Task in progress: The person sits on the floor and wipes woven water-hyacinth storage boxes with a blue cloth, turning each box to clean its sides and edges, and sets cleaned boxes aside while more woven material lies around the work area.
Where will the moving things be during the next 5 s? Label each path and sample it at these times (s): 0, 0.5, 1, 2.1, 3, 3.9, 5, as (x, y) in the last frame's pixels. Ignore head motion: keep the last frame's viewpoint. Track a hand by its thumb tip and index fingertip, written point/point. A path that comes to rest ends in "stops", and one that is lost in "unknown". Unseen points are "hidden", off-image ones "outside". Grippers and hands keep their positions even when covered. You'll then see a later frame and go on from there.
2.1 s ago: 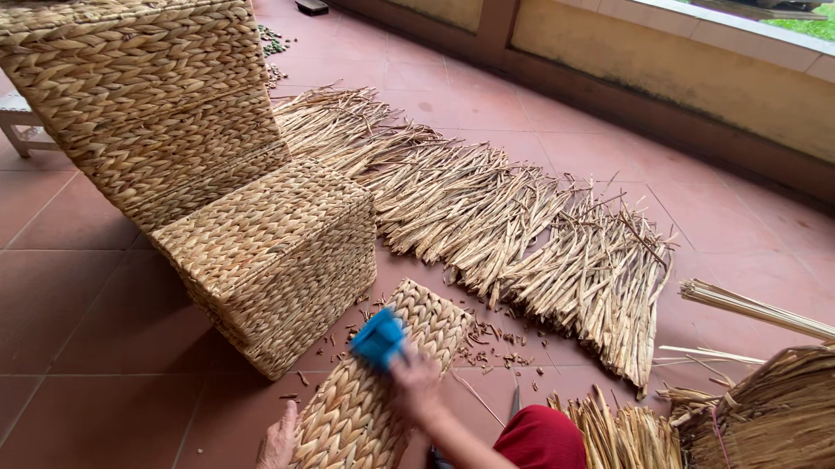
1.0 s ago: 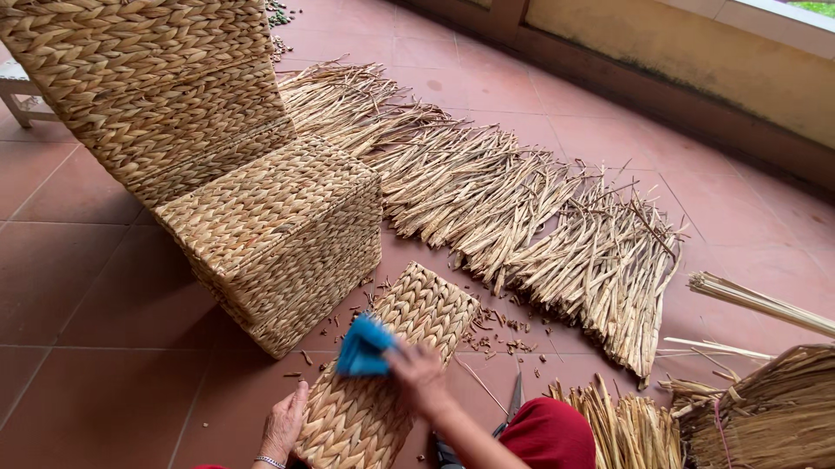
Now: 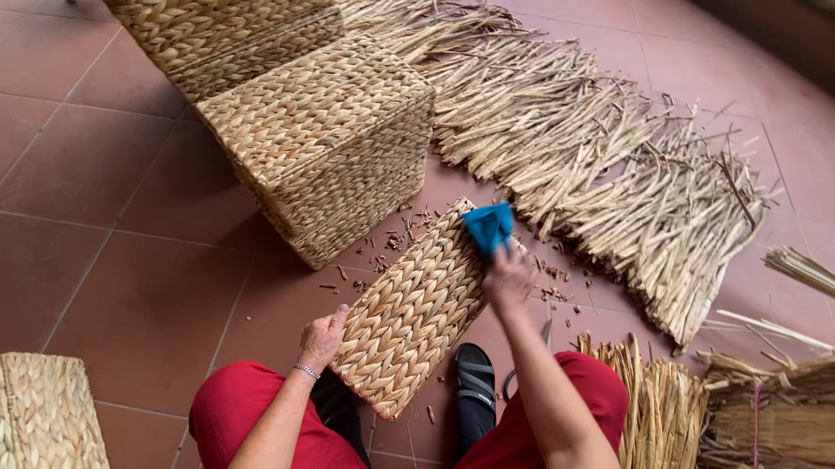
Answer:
blue cloth: (488, 229) (417, 261) (350, 363) (491, 216) (454, 238) (357, 335) (477, 223)
woven box with handle slots: (416, 310) (420, 308) (416, 297) (419, 299) (409, 296) (423, 288) (414, 301)
left hand: (348, 303)/(346, 321) (344, 304)/(341, 324) (328, 297)/(330, 319) (351, 305)/(346, 320) (332, 283)/(335, 298) (343, 285)/(337, 301) (351, 288)/(346, 303)
right hand: (501, 266)/(497, 235) (457, 285)/(435, 264) (392, 384)/(362, 366) (496, 250)/(502, 222) (472, 271)/(462, 249) (390, 364)/(366, 345) (496, 256)/(489, 229)

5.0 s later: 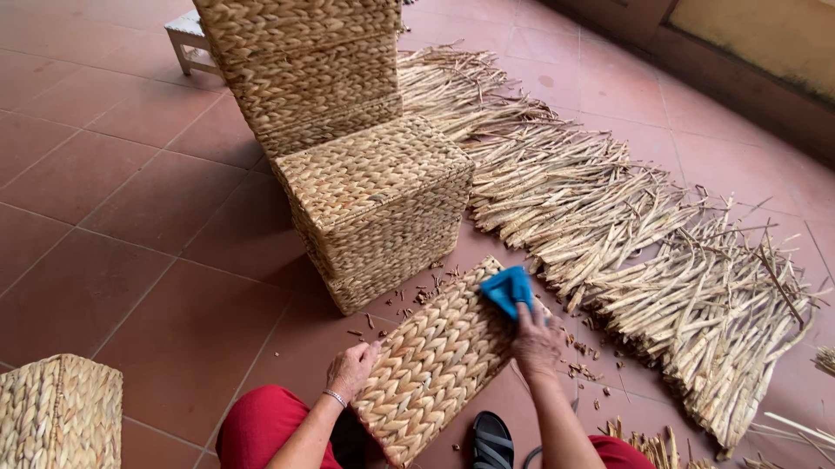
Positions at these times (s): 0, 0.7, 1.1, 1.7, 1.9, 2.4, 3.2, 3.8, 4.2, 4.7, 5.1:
blue cloth: (508, 292) (492, 306) (573, 302) (541, 284) (500, 293) (478, 270) (397, 369) (393, 401) (485, 254) (487, 279) (394, 394)
woven box with handle slots: (438, 362) (438, 355) (440, 353) (437, 338) (427, 341) (404, 341) (454, 338) (458, 343) (441, 353) (442, 351) (455, 339)
left hand: (379, 341)/(373, 355) (401, 310)/(397, 318) (422, 303)/(409, 326) (397, 316)/(383, 332) (382, 298)/(393, 290) (390, 292)/(393, 306) (382, 327)/(392, 331) (389, 330)/(397, 345) (386, 331)/(396, 340) (388, 332)/(399, 341) (383, 326)/(388, 346)
right hand: (524, 327)/(519, 299) (521, 346)/(504, 316) (563, 315)/(568, 302) (546, 317)/(552, 296) (512, 334)/(521, 306) (487, 296)/(494, 278) (418, 408)/(419, 378) (429, 445)/(409, 417) (498, 293)/(497, 267) (509, 314)/(503, 292) (427, 438)/(415, 410)

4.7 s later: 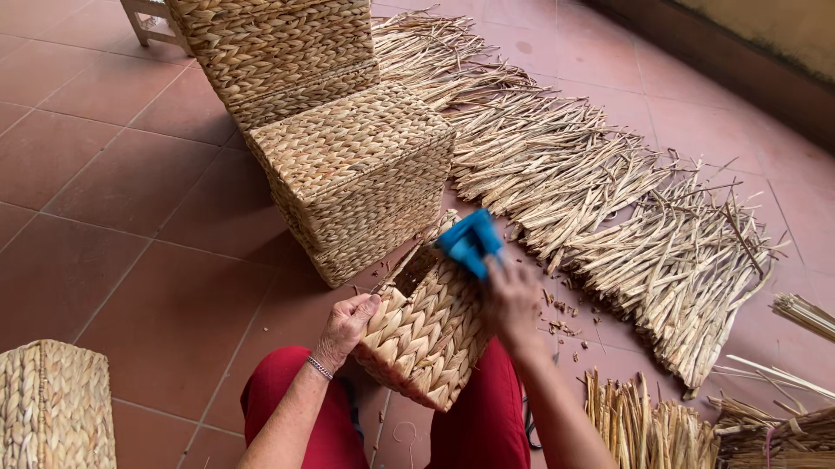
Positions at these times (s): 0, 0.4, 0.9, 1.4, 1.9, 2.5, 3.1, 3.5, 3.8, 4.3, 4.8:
blue cloth: (470, 244) (383, 356) (435, 260) (488, 231) (415, 276) (388, 324) (384, 332) (489, 217) (391, 336) (442, 260) (487, 220)
woven box with handle slots: (428, 315) (440, 303) (428, 314) (431, 307) (428, 306) (438, 295) (441, 292) (427, 308) (435, 289) (424, 304) (421, 303)
left hand: (375, 299)/(386, 308) (369, 294)/(375, 313) (366, 296)/(378, 303) (370, 292)/(383, 301) (368, 283)/(366, 306) (366, 286)/(380, 294) (368, 283)/(382, 289) (378, 286)/(386, 298) (365, 276)/(369, 294) (360, 277)/(370, 289) (369, 276)/(371, 297)
right hand: (491, 276)/(485, 255) (417, 395)/(404, 369) (462, 304)/(452, 281) (504, 264)/(499, 244) (456, 302)/(440, 284) (430, 351)/(410, 330) (414, 364)/(399, 344) (502, 253)/(499, 230) (426, 366)/(416, 349) (470, 295)/(455, 272) (502, 252)/(499, 226)

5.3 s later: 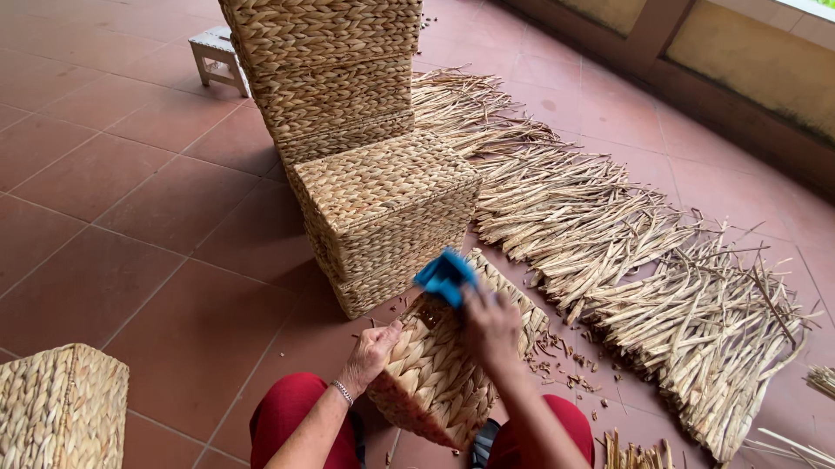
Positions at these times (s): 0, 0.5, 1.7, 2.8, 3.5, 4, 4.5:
blue cloth: (446, 278) (395, 376) (434, 315) (496, 262) (497, 255) (415, 326) (520, 277)
woven box with handle slots: (449, 352) (452, 326) (435, 340) (437, 342) (436, 346) (432, 329) (436, 341)
left hand: (396, 322)/(383, 351) (376, 312)/(384, 331) (372, 312)/(383, 325) (387, 312)/(395, 329) (384, 317)/(394, 328) (373, 302)/(381, 306) (387, 314)/(391, 303)
right hand: (482, 304)/(466, 287) (431, 410)/(416, 389) (453, 365)/(444, 331) (520, 293)/(511, 271) (509, 282)/(504, 264) (448, 366)/(435, 340) (522, 288)/(520, 277)

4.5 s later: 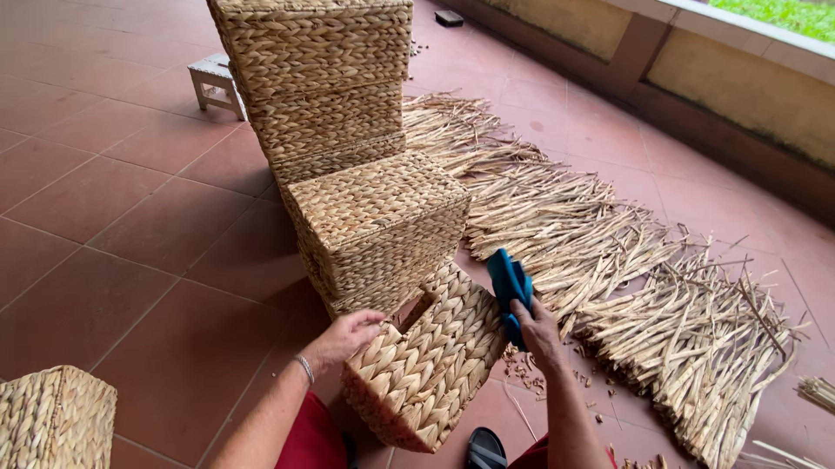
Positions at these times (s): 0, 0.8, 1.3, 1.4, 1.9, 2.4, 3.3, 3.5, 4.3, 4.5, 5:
blue cloth: (510, 292) (517, 322) (475, 329) (462, 329) (393, 354) (448, 315) (353, 409) (374, 376) (409, 341) stops
woven box with handle slots: (428, 357) (436, 386) (428, 369) (427, 370) (410, 369) (402, 371) (406, 374) (402, 373) (395, 369) (398, 371) (403, 374)
left hand: (379, 331)/(384, 320) (435, 312)/(431, 320) (397, 335)/(398, 332) (395, 343)/(397, 330) (326, 365)/(329, 377) (306, 386)/(312, 401) (287, 398)/(314, 393) (283, 395)/(314, 387) (301, 407)/(299, 397) (305, 420)/(306, 400) (304, 424)/(302, 422)
right hand: (512, 303)/(510, 292) (530, 331)/(526, 318) (482, 350)/(488, 340) (471, 352)/(478, 340) (417, 394)/(410, 369) (453, 342)/(458, 321) (393, 442)/(377, 413) (405, 405)/(393, 380) (423, 371)/(419, 348) stops

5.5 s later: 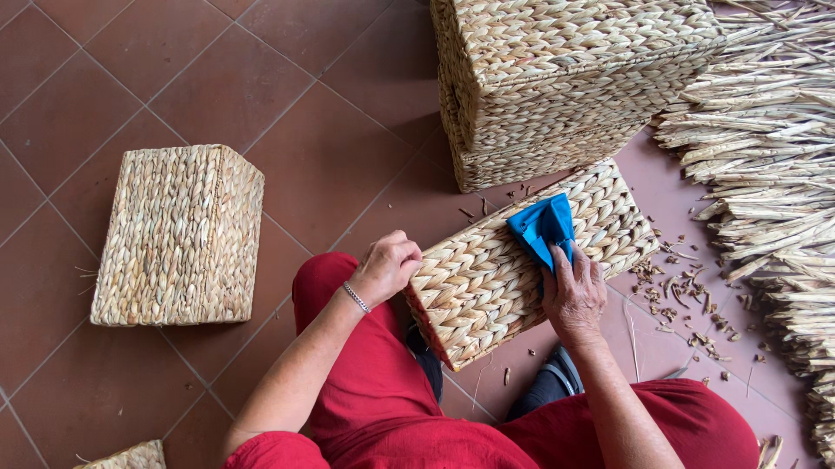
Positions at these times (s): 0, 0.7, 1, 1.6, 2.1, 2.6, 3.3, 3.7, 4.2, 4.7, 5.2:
blue cloth: (543, 229) (549, 233) (551, 232) (554, 234) (444, 300) (597, 211) (611, 215) (457, 278) (480, 257) (621, 221) (445, 308)
woven box with handle slots: (526, 263) (524, 265) (525, 264) (528, 268) (537, 265) (512, 275) (504, 272) (518, 270) (516, 268) (513, 268) (513, 258)
left hand: (420, 261)/(416, 259) (418, 272)/(422, 263) (424, 267)/(426, 260) (439, 263)/(436, 265) (432, 248)/(431, 255) (422, 250)/(418, 263) (422, 251)/(410, 268) (417, 252)/(407, 267) (411, 243)/(413, 259) (425, 254)/(413, 269) (413, 247)/(411, 260)
right hand: (548, 269)/(554, 244) (555, 274)/(560, 247) (559, 275)/(562, 247) (560, 279)/(565, 250) (467, 344)/(462, 319) (589, 253)/(594, 225) (604, 251)/(614, 233) (498, 322)/(480, 298) (501, 311)/(486, 284) (612, 258)/(628, 234) (487, 354)/(465, 327)

